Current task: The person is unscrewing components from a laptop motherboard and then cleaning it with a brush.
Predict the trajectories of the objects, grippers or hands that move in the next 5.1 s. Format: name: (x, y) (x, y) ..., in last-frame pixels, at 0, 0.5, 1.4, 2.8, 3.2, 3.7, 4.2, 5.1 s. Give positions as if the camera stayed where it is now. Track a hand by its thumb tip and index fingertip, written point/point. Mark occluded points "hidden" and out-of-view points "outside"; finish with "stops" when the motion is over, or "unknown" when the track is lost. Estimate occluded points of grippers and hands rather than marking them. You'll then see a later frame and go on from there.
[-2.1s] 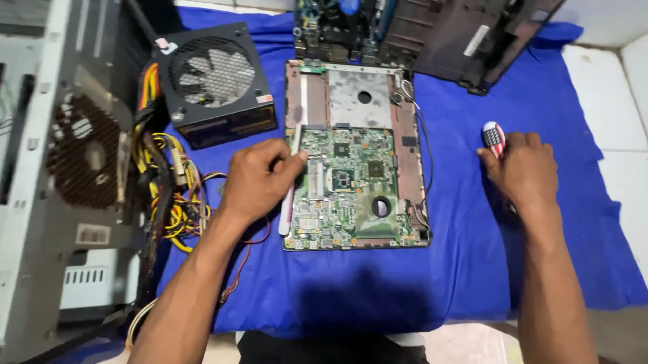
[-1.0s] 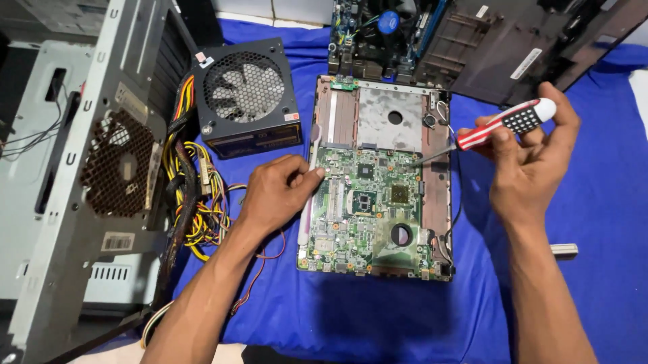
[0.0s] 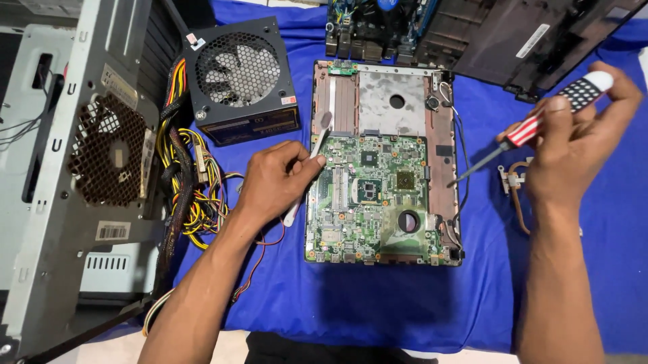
stars-and-stripes screwdriver: (529, 129) (513, 123) (489, 115) (459, 106) (459, 106) (451, 101) (458, 109) (487, 127)
right hand: (558, 95)/(591, 77) (542, 95)/(589, 76) (490, 106)/(548, 78) (463, 89)/(469, 62) (480, 95)/(462, 60) (444, 104)/(485, 79) (477, 116)/(457, 103) (475, 124)/(516, 90)

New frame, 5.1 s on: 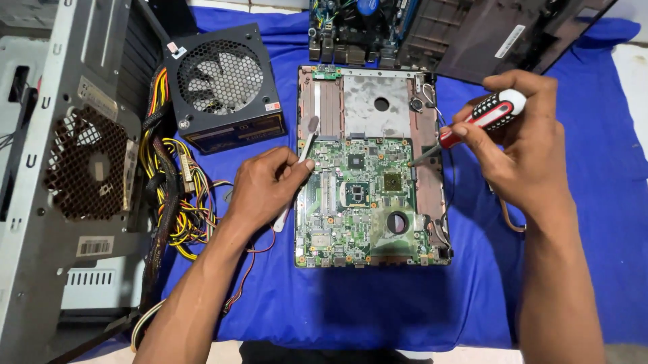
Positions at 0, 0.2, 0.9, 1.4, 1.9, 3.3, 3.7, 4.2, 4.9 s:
stars-and-stripes screwdriver: (468, 126) (461, 130) (458, 134) (456, 133) (455, 132) (461, 131) (457, 130) (463, 131) (462, 199)
white and purple toothbrush: (297, 172) (297, 171) (299, 173) (304, 180) (309, 183) (297, 173) (309, 146) (297, 167) (297, 167)
left hand: (309, 162)/(290, 180) (309, 162)/(291, 180) (310, 164)/(288, 180) (325, 179)/(291, 186) (319, 175)/(293, 182) unknown
right hand: (456, 124)/(494, 90) (449, 128)/(485, 93) (463, 131)/(480, 90) (458, 125)/(477, 83) (459, 126)/(474, 90) (456, 132)/(480, 91) (455, 132)/(490, 92) (464, 128)/(489, 87) (458, 206)/(478, 159)

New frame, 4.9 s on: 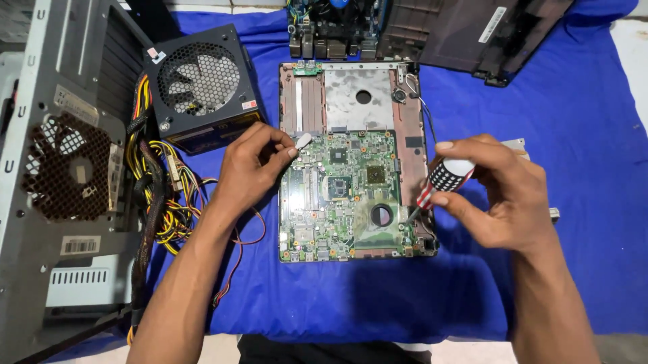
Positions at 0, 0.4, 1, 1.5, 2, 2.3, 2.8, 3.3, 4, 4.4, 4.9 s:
stars-and-stripes screwdriver: (434, 188) (428, 195) (429, 199) (396, 179) (384, 186) (379, 185) (373, 246) (372, 252) (375, 254) (366, 254) (353, 251)
right hand: (431, 196)/(448, 147) (427, 208)/(438, 164) (429, 204)/(446, 159) (404, 189)/(432, 143) (389, 198)/(406, 154) (385, 193)/(396, 151) (383, 254)/(398, 216) (381, 259)/(396, 227) (382, 264)/(404, 229) (382, 270)/(389, 221) (355, 262)/(377, 223)

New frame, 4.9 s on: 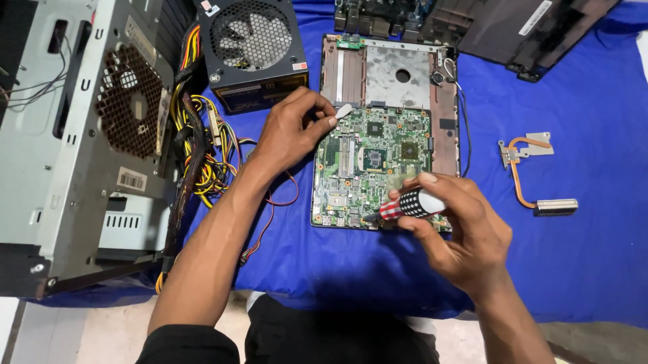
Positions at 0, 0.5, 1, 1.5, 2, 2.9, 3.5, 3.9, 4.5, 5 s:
stars-and-stripes screwdriver: (401, 207) (397, 214) (399, 211) (396, 210) (457, 188) (517, 176) (529, 154) (520, 154) (512, 150) (544, 149)
right hand: (400, 219)/(430, 180) (397, 227)/(423, 189) (400, 225)/(430, 187) (405, 228)/(434, 182) (457, 200)/(499, 163) (514, 180)/(570, 142) (535, 148)/(587, 115) (523, 148)/(573, 114) (503, 148)/(550, 105) (529, 140)/(588, 83)

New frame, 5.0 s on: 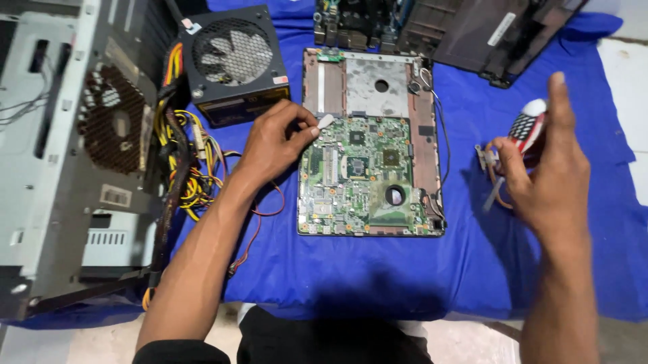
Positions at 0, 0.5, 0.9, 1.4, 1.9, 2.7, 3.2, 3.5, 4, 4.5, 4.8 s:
stars-and-stripes screwdriver: (514, 152) (477, 181) stops
white and purple toothbrush: (298, 144) (295, 137) (307, 134) (416, 99) (425, 121) (370, 123) (373, 121) (383, 123) (403, 152) (381, 174) (373, 166)
left hand: (315, 130)/(313, 127) (315, 129)/(313, 121) (305, 108)/(305, 100) (318, 130)/(319, 111) (319, 133)/(316, 107) (314, 133)/(314, 109) stops
right hand: (501, 143)/(549, 90) (462, 167)/(470, 132) (350, 173)/(339, 143) (429, 110)/(415, 92) (432, 129)/(429, 117) (398, 135)/(378, 127) (400, 133)/(380, 125) (408, 135)/(389, 126) (430, 152)/(409, 147) (411, 167)/(389, 164) (399, 169)/(379, 164)

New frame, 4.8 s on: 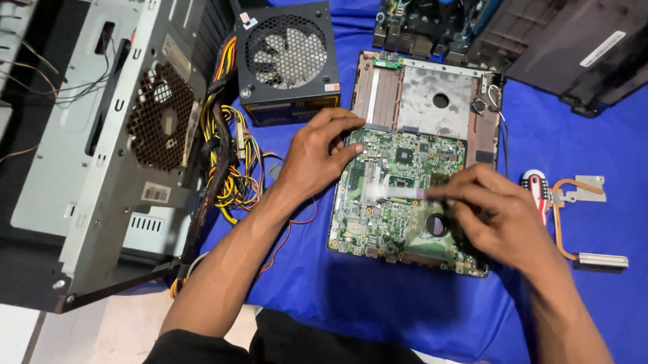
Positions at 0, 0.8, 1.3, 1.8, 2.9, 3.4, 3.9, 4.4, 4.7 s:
white and purple toothbrush: (420, 193) (413, 202) (404, 244) (395, 262) (373, 272) (330, 282) (337, 272) (332, 256) (335, 230)
left hand: (359, 146)/(363, 123) (360, 147)/(363, 124) (358, 147)/(362, 124) (360, 147)/(362, 124) (358, 147)/(360, 122) (360, 148)/(362, 122) (359, 146)/(363, 122) (351, 141)/(361, 122) (337, 139)/(359, 120)
right hand: (449, 202)/(427, 193) (442, 206)/(417, 198) (436, 267)/(410, 247) (426, 293)/(402, 270) (403, 302)/(381, 278) (320, 315)/(330, 284) (324, 309)/(340, 273) (330, 290)/(334, 252) (331, 263)/(337, 230)

